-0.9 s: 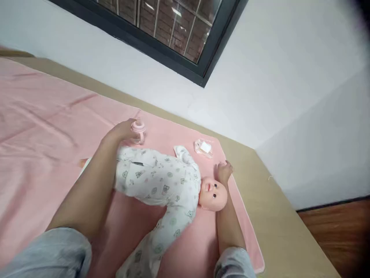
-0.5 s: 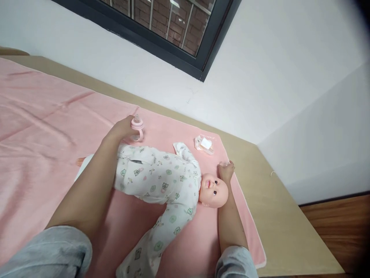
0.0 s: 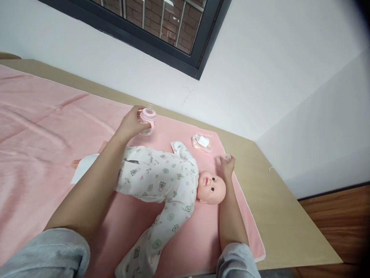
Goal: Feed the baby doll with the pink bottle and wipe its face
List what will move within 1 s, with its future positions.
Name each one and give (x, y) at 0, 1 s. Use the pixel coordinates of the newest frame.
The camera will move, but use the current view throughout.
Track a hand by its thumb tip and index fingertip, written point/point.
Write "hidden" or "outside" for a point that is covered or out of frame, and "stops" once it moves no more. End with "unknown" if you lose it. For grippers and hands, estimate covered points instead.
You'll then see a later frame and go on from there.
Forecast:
pink baby bottle: (147, 120) (198, 149)
clear bottle cap: (228, 158) (212, 146)
left hand: (149, 125)/(146, 109) (200, 159)/(203, 138)
right hand: (221, 156)/(229, 155) (200, 156)/(216, 133)

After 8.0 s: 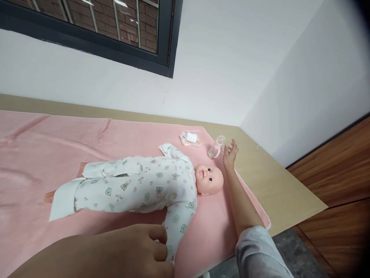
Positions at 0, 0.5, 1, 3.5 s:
pink baby bottle: (216, 149) (217, 148) (224, 137) (124, 143)
clear bottle cap: (221, 141) (221, 140) (233, 129) (216, 151)
right hand: (226, 146)/(231, 141) (214, 146)/(226, 137) (222, 134)/(237, 127) (214, 148)/(219, 147)

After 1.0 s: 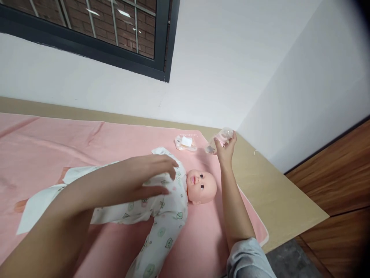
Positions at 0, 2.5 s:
pink baby bottle: (219, 142) (114, 147)
clear bottle cap: (227, 134) (212, 156)
right hand: (216, 139)/(232, 131) (210, 153)/(214, 152)

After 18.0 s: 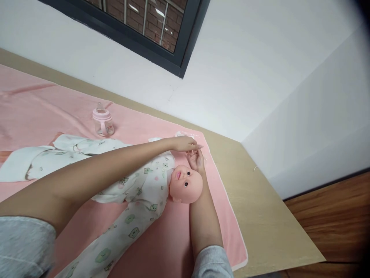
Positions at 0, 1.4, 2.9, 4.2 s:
small white wipe: hidden (173, 151) (171, 179) (173, 174)
left hand: (204, 149)/(194, 154) (174, 153)/(174, 151) (173, 176)/(175, 178) (169, 169)/(174, 172)

